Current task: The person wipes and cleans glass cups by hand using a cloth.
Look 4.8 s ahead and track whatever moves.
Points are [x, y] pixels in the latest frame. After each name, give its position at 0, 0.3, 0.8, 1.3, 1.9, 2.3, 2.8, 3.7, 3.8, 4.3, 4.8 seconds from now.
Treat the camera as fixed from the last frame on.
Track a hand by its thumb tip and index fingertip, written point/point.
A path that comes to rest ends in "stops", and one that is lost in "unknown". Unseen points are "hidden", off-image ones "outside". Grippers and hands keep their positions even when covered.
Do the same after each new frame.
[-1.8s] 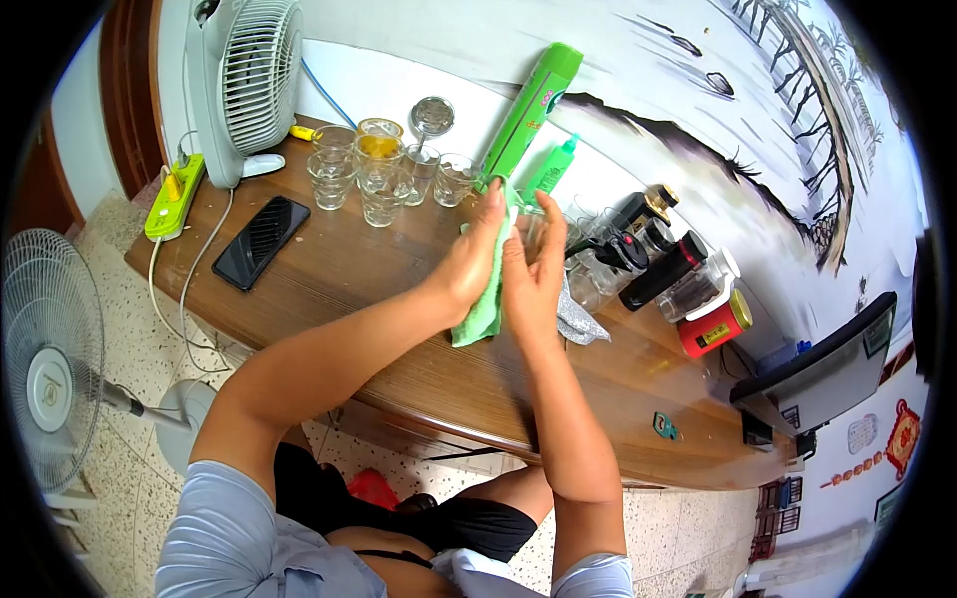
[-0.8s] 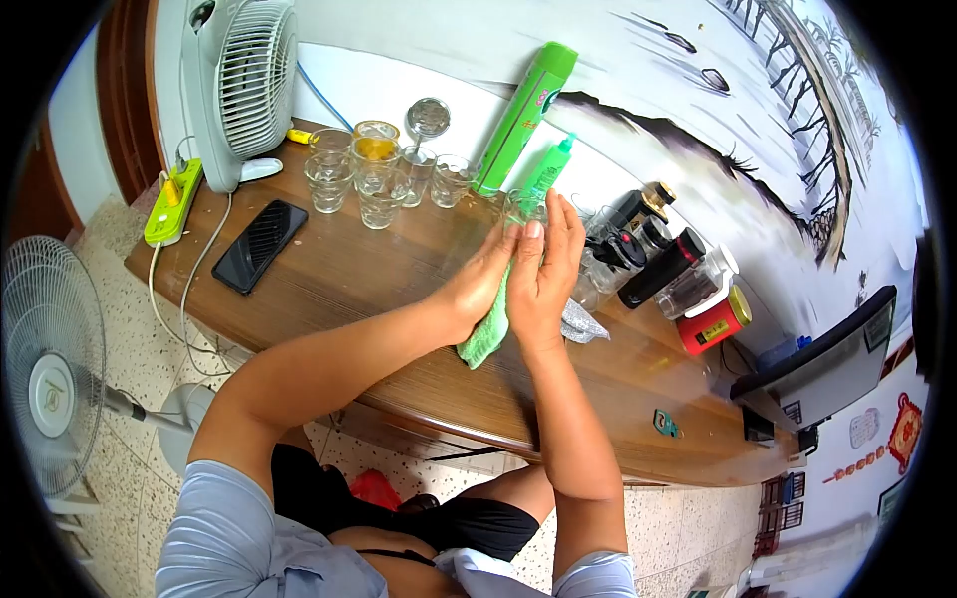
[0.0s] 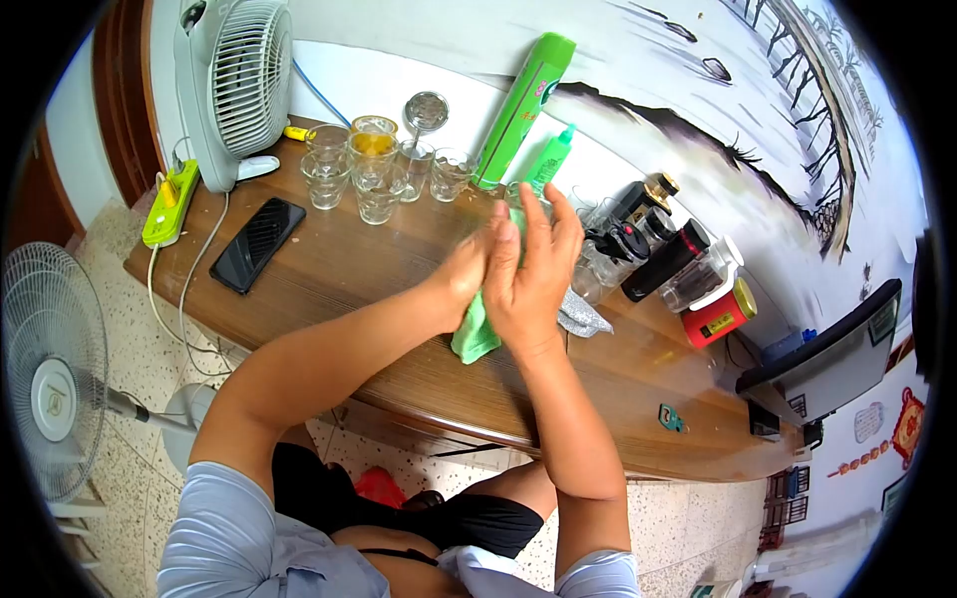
green cleaning cloth: [478, 306] [474, 306] [450, 274] [474, 300] [472, 300] [458, 294] [471, 306] [455, 291] [465, 293] [448, 278] [490, 316]
clear glass cup: [519, 220] [507, 224] [490, 231] [518, 222] [519, 224] [505, 227] [523, 227] [505, 229] [516, 227] [496, 230] [526, 221]
left hand: [500, 204]/[530, 226] [487, 190]/[529, 209] [459, 163]/[513, 186] [494, 209]/[523, 226] [499, 208]/[535, 222] [480, 198]/[500, 201] [493, 222]/[521, 236] [488, 199]/[518, 210] [494, 212]/[518, 225] [469, 178]/[510, 191] [514, 224]/[527, 218]
right hand: [503, 226]/[527, 190] [485, 233]/[513, 192] [445, 263]/[487, 194] [499, 224]/[526, 194] [504, 224]/[525, 195] [478, 235]/[502, 203] [509, 227]/[522, 199] [493, 238]/[499, 205] [504, 234]/[517, 199] [471, 247]/[491, 205] [533, 225]/[548, 196]

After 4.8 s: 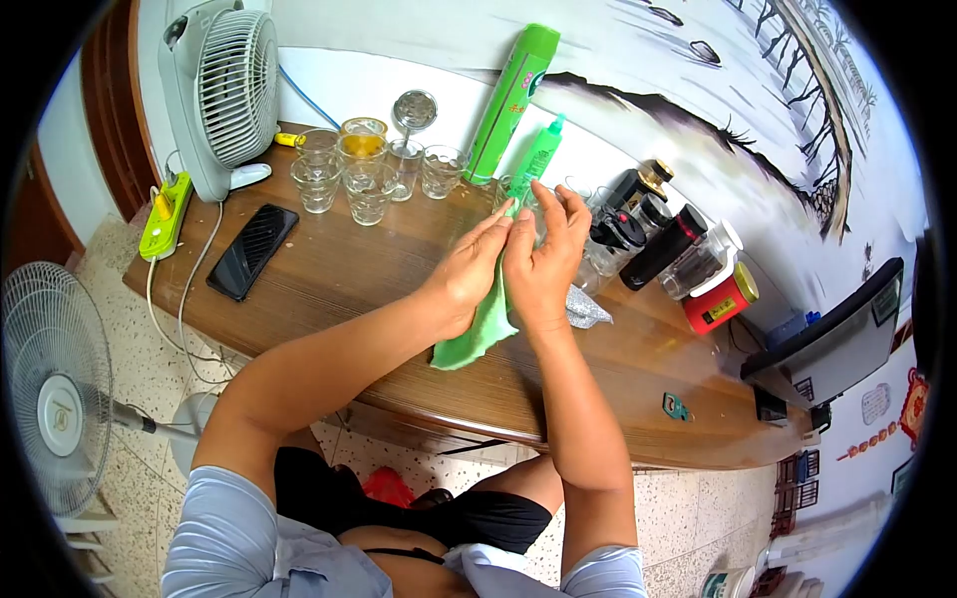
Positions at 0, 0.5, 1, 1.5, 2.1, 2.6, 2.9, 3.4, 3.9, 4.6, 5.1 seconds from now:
green cleaning cloth: [484, 311] [463, 298] [461, 300] [481, 318] [454, 294] [473, 321] [468, 308] [442, 296] [460, 314] [463, 316] [438, 295]
clear glass cup: [516, 214] [507, 216] [500, 215] [512, 214] [477, 224] [512, 215] [499, 215] [469, 225] [487, 218] [503, 217] [471, 227]
left hand: [504, 217]/[518, 210] [489, 200]/[513, 196] [479, 192]/[502, 180] [494, 212]/[518, 225] [456, 191]/[485, 201] [490, 212]/[506, 224] [476, 197]/[501, 213] [445, 164]/[499, 188] [467, 188]/[500, 209] [481, 185]/[512, 206] [439, 158]/[493, 188]
right hand: [522, 217]/[537, 187] [489, 231]/[497, 195] [485, 234]/[493, 195] [504, 222]/[527, 181] [469, 238]/[486, 188] [506, 217]/[535, 181] [484, 219]/[528, 179] [455, 245]/[478, 192] [482, 229]/[496, 187] [496, 232]/[505, 185] [459, 250]/[455, 203]

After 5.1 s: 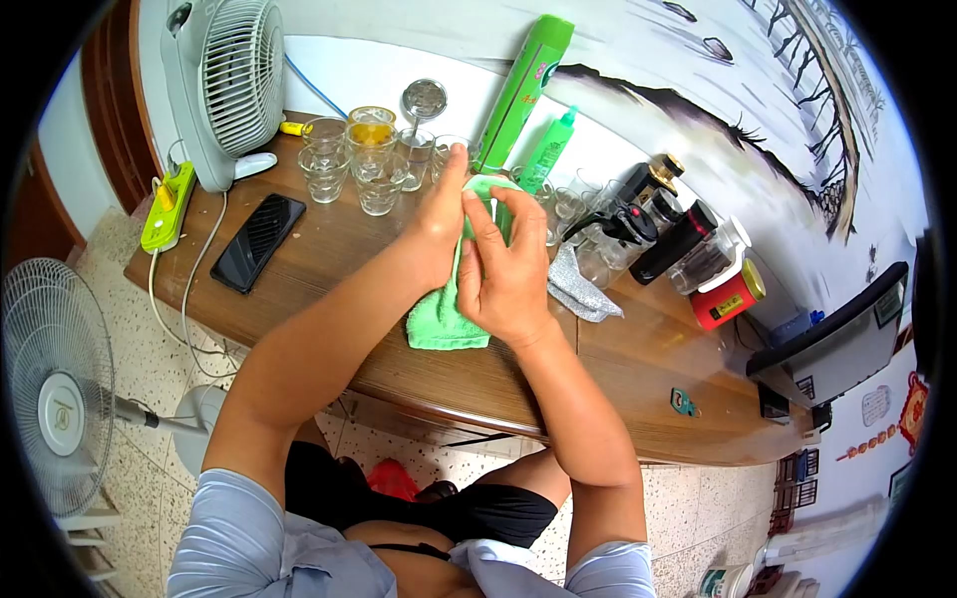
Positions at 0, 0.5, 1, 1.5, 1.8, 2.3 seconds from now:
green cleaning cloth: [452, 287] [476, 311] [450, 291] [454, 274] [483, 292] [496, 286]
clear glass cup: [487, 218] [518, 206] [488, 221] [474, 226] [525, 212] [543, 211]
left hand: [454, 147]/[508, 179] [506, 186]/[536, 207] [472, 149]/[510, 182] [466, 139]/[518, 177] [510, 176]/[541, 195] [506, 212]/[529, 223]
right hand: [475, 241]/[472, 194] [516, 220]/[523, 177] [470, 241]/[471, 194] [448, 267]/[487, 177] [505, 222]/[547, 170] [520, 216]/[560, 168]

